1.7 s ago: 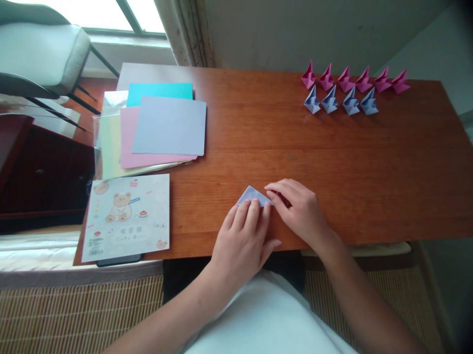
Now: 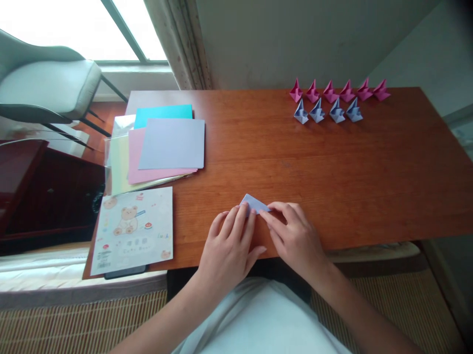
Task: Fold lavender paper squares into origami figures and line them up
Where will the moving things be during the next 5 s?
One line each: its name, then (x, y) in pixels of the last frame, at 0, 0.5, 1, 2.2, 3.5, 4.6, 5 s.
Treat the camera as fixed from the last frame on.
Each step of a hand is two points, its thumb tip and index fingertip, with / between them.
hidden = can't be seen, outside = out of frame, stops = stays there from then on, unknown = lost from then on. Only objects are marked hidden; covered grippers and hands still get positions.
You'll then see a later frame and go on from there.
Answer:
folded lavender origami paper: (251, 205) (251, 205) (253, 206) (257, 217) (252, 213) (256, 213) (260, 219)
left hand: (262, 245)/(254, 213) (263, 249)/(253, 215) (251, 234)/(253, 216) (256, 228)/(259, 205) (259, 220)/(254, 199) (258, 224)/(254, 201) (254, 234)/(261, 204)
right hand: (273, 224)/(258, 212) (270, 228)/(258, 213) (273, 219)/(271, 206) (273, 211)/(269, 207) (261, 225)/(255, 209) (265, 228)/(255, 206) (269, 221)/(259, 209)

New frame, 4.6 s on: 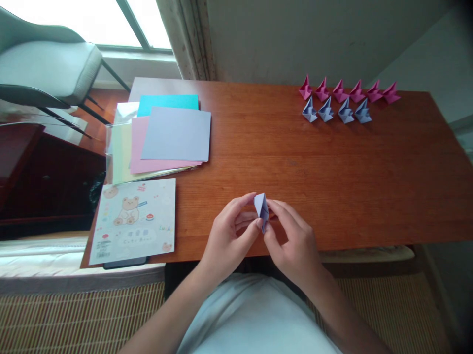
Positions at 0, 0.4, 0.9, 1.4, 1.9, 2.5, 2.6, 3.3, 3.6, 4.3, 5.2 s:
folded lavender origami paper: (262, 209) (265, 215) (254, 225) (256, 227) (271, 213) (251, 220) (252, 219) (262, 217) (262, 220) (260, 220) (266, 228)
left hand: (263, 221)/(259, 197) (258, 230)/(267, 200) (252, 221)/(258, 199) (258, 222)/(261, 212) (263, 228)/(262, 203) (250, 224)/(260, 207) (250, 224)/(258, 206) (253, 221)/(262, 203) (257, 224)/(264, 206) (268, 224)/(264, 208) (265, 232)/(272, 225)
right hand: (270, 224)/(260, 202) (273, 218)/(264, 205) (268, 228)/(258, 214) (270, 228)/(259, 216) (287, 218)/(273, 205) (269, 231)/(254, 222) (272, 229)/(256, 219) (279, 218)/(264, 208) (277, 224)/(257, 219) (280, 230)/(260, 219) (277, 222)/(272, 221)

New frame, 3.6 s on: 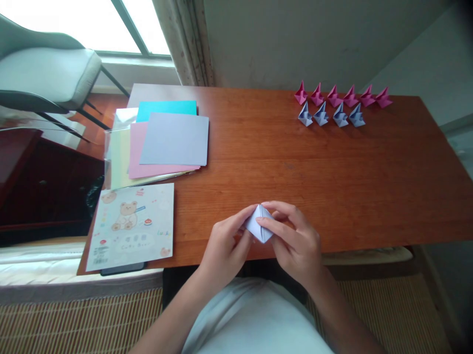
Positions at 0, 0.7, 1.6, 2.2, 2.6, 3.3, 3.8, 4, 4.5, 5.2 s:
folded lavender origami paper: (260, 223) (258, 223) (264, 231) (265, 232) (264, 230) (261, 228) (268, 233) (269, 224) (269, 224) (269, 218)
left hand: (255, 228)/(262, 209) (266, 227)/(262, 212) (263, 236)/(269, 228) (266, 237)/(269, 229) (265, 235)/(269, 229) (260, 225)/(263, 226) (269, 229)/(268, 230) (280, 240)/(268, 237) (275, 233)/(269, 238) (276, 233)/(266, 244)
right hand: (274, 227)/(255, 223) (278, 233)/(258, 223) (274, 225)/(269, 225) (274, 224)/(271, 226) (275, 221)/(270, 220) (270, 222)/(266, 226) (268, 213)/(266, 222) (275, 208)/(271, 214) (273, 209)/(272, 217) (275, 208)/(272, 213)

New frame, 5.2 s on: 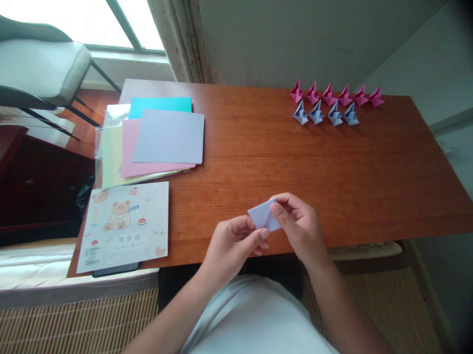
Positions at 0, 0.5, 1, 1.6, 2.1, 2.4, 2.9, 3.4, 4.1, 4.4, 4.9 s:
folded lavender origami paper: (265, 216) (260, 221) (258, 217) (257, 209) stops
left hand: (272, 230)/(262, 242) (260, 219)/(261, 226) (253, 214)/(258, 219) (243, 219)/(256, 206) (248, 231)/(259, 220) (249, 228)/(257, 220) (247, 232)/(257, 219) (250, 228)/(258, 221) (254, 222)/(257, 219) stops
right hand: (271, 206)/(268, 211) (264, 214)/(262, 222) (261, 211)/(258, 216) (260, 204)/(257, 202) (268, 211)/(260, 207) (265, 222)/(258, 215) (266, 220)/(258, 214) (264, 221)/(258, 211) (263, 220)/(258, 211) (264, 219)/(260, 212) (267, 216)/(257, 213)

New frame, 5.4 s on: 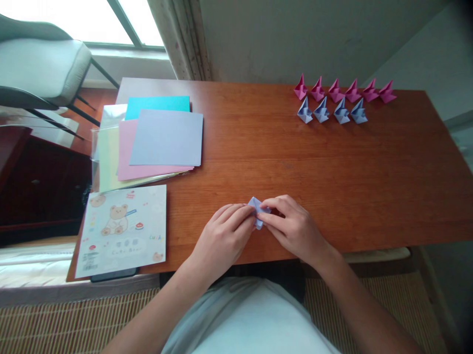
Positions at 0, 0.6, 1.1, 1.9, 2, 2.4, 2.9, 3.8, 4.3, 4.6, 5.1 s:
left hand: (253, 226)/(259, 222) (252, 220)/(256, 218) (251, 219)/(255, 215) (249, 227)/(254, 220) (250, 230)/(255, 221) (253, 250)/(256, 219) (260, 274)/(257, 219) (254, 262)/(248, 222) (261, 251)/(255, 221) stops
right hand: (265, 220)/(255, 217) (265, 217)/(255, 216) (264, 214)/(256, 215) (265, 224)/(257, 219) (265, 224)/(257, 218) (265, 224)/(258, 219) (267, 225)/(259, 221) (270, 240)/(255, 226) (273, 235)/(255, 224) (273, 228)/(256, 212) (266, 223)/(250, 206)

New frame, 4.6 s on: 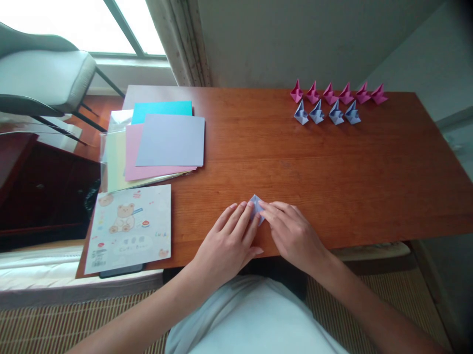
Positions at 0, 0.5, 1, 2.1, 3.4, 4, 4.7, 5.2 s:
left hand: (262, 250)/(260, 215) (263, 251)/(258, 215) (263, 250)/(258, 215) (261, 267)/(262, 221) (247, 227)/(257, 214) (250, 224)/(257, 215) (250, 218)/(256, 213) (251, 219)/(255, 212)
right hand: (273, 224)/(256, 210) (267, 220)/(250, 203) (268, 217)/(253, 200) (270, 216)/(262, 209) (271, 216)/(261, 212) (271, 217)/(261, 211) (271, 215)/(262, 212) (269, 216)/(263, 215)

